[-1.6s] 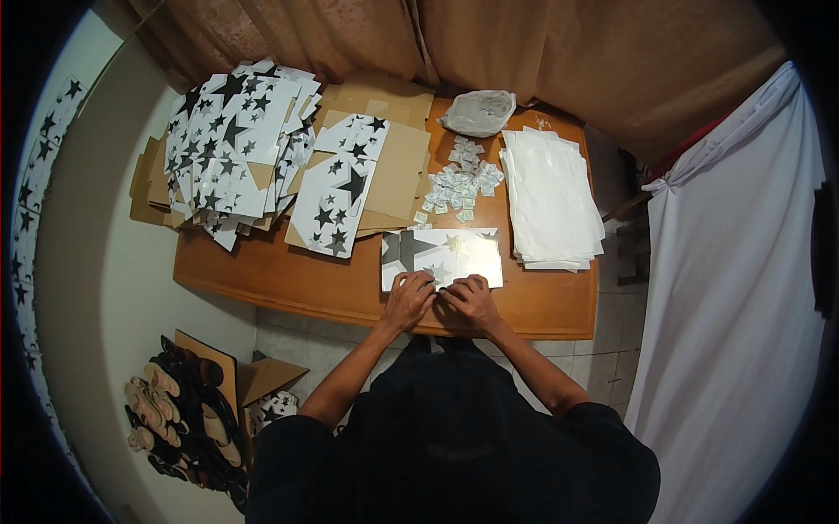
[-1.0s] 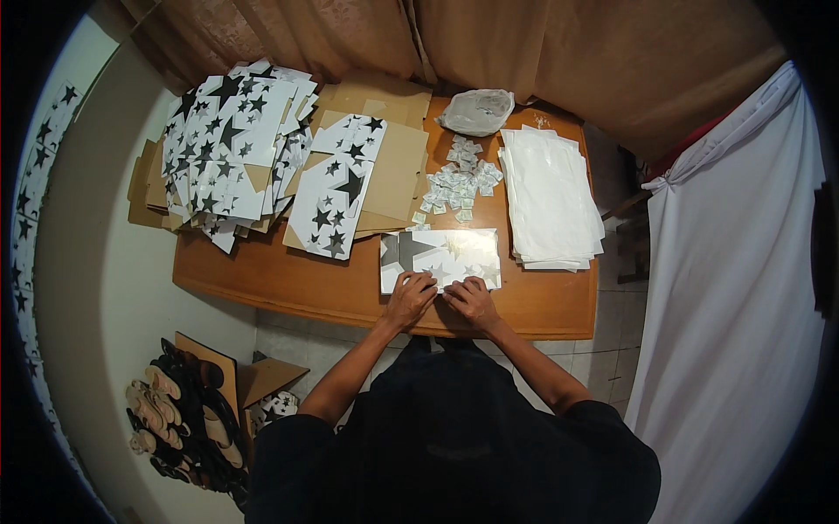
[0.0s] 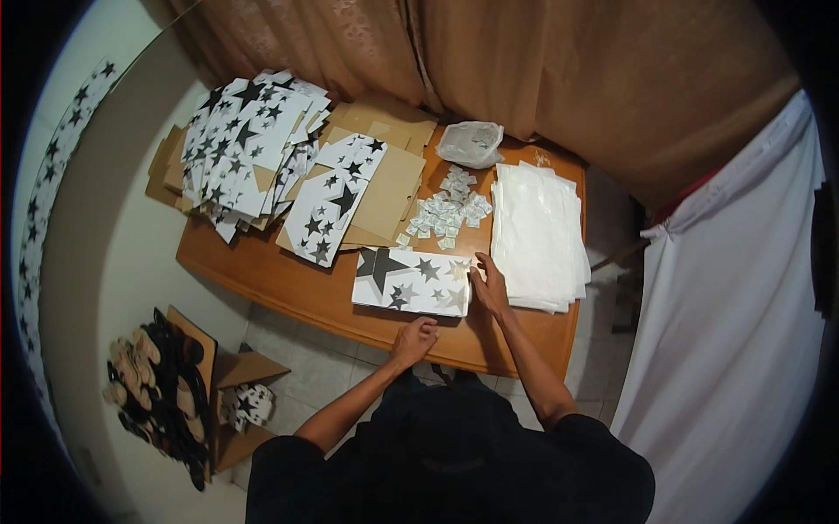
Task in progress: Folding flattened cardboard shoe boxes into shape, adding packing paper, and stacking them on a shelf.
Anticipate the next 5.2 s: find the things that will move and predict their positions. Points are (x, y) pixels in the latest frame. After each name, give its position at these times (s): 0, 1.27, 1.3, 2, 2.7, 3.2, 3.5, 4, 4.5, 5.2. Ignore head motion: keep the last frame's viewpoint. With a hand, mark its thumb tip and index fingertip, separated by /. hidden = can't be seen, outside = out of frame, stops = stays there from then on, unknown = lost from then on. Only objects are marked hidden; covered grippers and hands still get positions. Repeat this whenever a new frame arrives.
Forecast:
closed star-patterned shoe box: (412, 282) (267, 446) (257, 460) hidden hidden hidden hidden hidden hidden hidden
left hand: (437, 337)/(434, 328) (318, 455)/(278, 464) (311, 466)/(272, 476) unknown
right hand: (472, 269)/(478, 255) (319, 423)/(280, 394) (308, 434)/(268, 407) unknown

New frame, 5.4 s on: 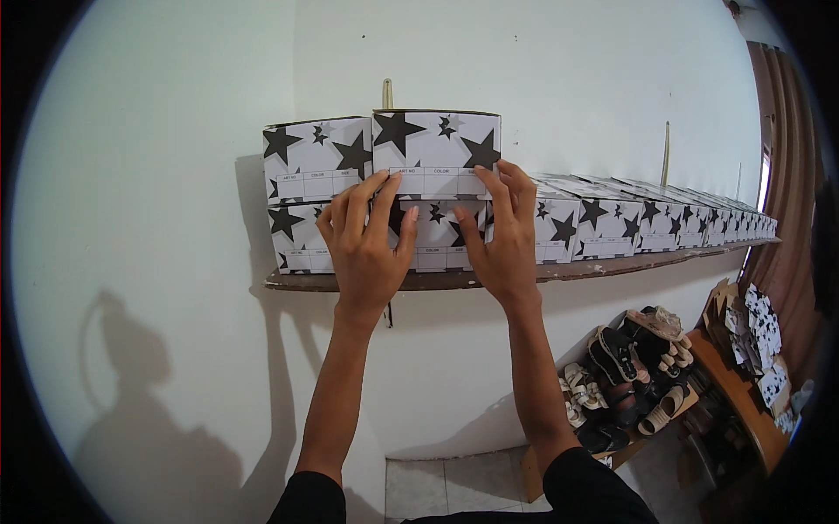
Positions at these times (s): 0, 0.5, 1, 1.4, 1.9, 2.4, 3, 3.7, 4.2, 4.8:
left hand: (408, 214)/(397, 182) (419, 218)/(396, 182) (429, 372)/(410, 320) (552, 412)/(556, 393) (649, 475)/(651, 467) (713, 466)/(716, 459) (746, 414)/(747, 410) (758, 391)/(758, 389) (759, 394)/(757, 392) (751, 402)/(752, 395)
right hand: (462, 209)/(480, 171) (457, 219)/(476, 181) (502, 337)/(534, 282) (600, 426)/(625, 395) (683, 511)/(697, 501) (730, 494)/(739, 489) (760, 437)/(766, 435) (771, 407)/(774, 406) (768, 406)/(770, 407) (759, 417)/(761, 416)

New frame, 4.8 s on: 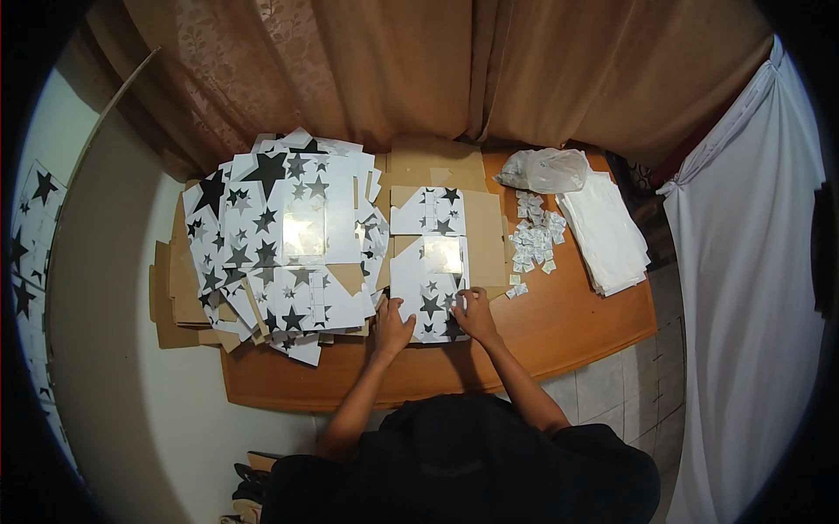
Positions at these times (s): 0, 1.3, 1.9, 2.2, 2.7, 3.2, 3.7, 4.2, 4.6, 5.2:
foldable star-patterned shoe box with brown interior: (433, 265) (491, 261) (531, 317) (573, 329) (619, 345) (594, 331) (569, 320) (566, 319) (569, 318) (574, 314)
left hand: (411, 317)/(398, 303) (482, 302)/(481, 283) (471, 293)/(450, 269) (508, 332)/(507, 313) (573, 352)/(572, 335) (557, 351)/(553, 330) (545, 340)/(538, 316) (552, 335)/(542, 315) (558, 331)/(551, 307) (562, 325)/(560, 301)
right hand: (455, 308)/(461, 293) (512, 283)/(523, 263) (586, 328)/(581, 317) (625, 345)/(618, 335) (658, 350)/(653, 341) (624, 329)/(624, 310) (589, 318)/(593, 300) (566, 331)/(573, 304) (572, 322)/(579, 273) (576, 357)/(582, 303)

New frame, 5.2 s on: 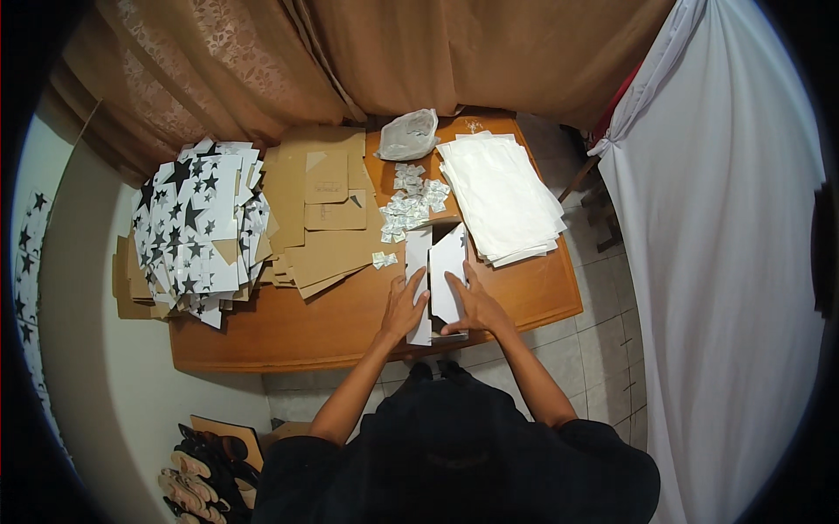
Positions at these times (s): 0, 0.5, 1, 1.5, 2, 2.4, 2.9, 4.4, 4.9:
left hand: (427, 295)/(423, 269) (437, 295)/(432, 271) (439, 298)/(432, 273) (440, 311)/(449, 296) (451, 317)/(453, 305) (450, 318)/(452, 306) (450, 317)/(452, 307) (429, 323)/(433, 289) (426, 324)/(426, 291)
right hand: (445, 332)/(453, 271) (448, 348)/(451, 282) (444, 343)/(451, 319) (461, 316)/(466, 309) (471, 314)/(477, 311) (471, 313)/(477, 312) (470, 313)/(476, 312) (422, 246)/(419, 222) (435, 267)/(422, 262)

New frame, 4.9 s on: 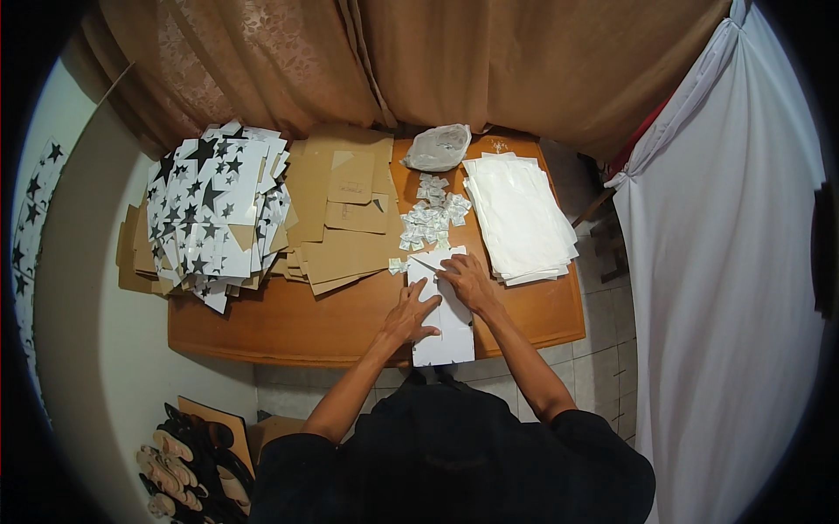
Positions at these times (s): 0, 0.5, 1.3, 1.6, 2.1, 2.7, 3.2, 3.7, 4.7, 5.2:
foldable star-patterned shoe box with brown interior: (440, 305) (440, 304) (441, 305) (443, 307) (448, 300) (437, 285) (452, 264) (446, 281) (442, 289) (418, 289)
left hand: (435, 334)/(439, 302) (435, 335)/(438, 302) (441, 335)/(425, 294) (442, 331)/(422, 289) (443, 285)/(400, 255) (391, 261)/(382, 221) (395, 294)/(393, 284) (400, 333)/(397, 325) (401, 326)/(394, 311) (380, 333)/(371, 320)
right hand: (451, 280)/(439, 273) (454, 286)/(441, 278) (459, 298)/(466, 280) (473, 302)/(483, 287) (472, 315)/(472, 316) (465, 300)/(464, 292) (493, 295)/(482, 290) (473, 334)/(466, 320) (475, 320)/(493, 301) (460, 323)/(476, 302)

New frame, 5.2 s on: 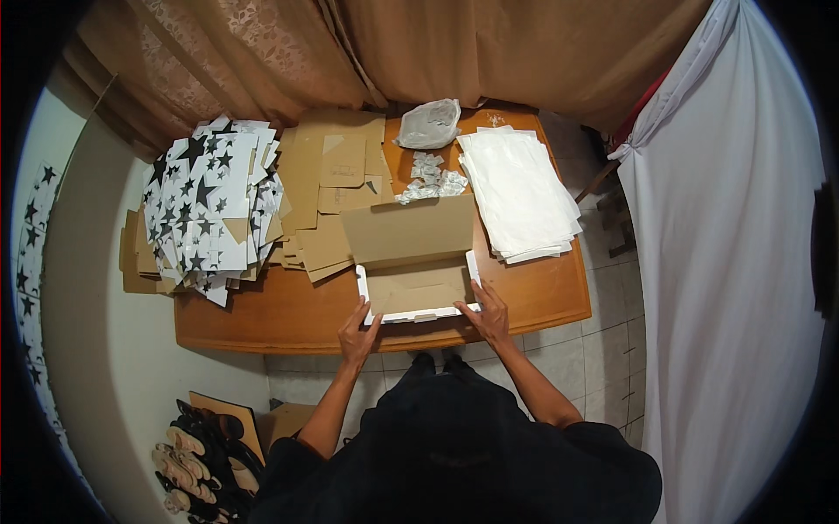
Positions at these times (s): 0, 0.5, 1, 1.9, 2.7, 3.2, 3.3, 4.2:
foldable star-patterned shoe box with brown interior: (416, 271) (396, 272) (390, 261) (386, 270) stops
white packing paper sheet: (519, 191) (519, 191) (519, 191) (519, 191) (517, 189) (516, 188) (518, 189) (543, 167)
left hand: (378, 318)/(368, 305) (363, 317)/(353, 306) (379, 282)/(376, 271) (492, 234)/(482, 228) (481, 222)/(474, 211) (484, 230)/(473, 227) (490, 239)/(479, 236) (474, 220)/(467, 214)
right hand: (458, 305)/(474, 282) (436, 294)/(449, 272) (466, 281)/(487, 259) (548, 231)/(552, 217) (545, 219)/(551, 208) (549, 212)/(551, 210) (546, 211)/(551, 206) (557, 193)/(552, 191)

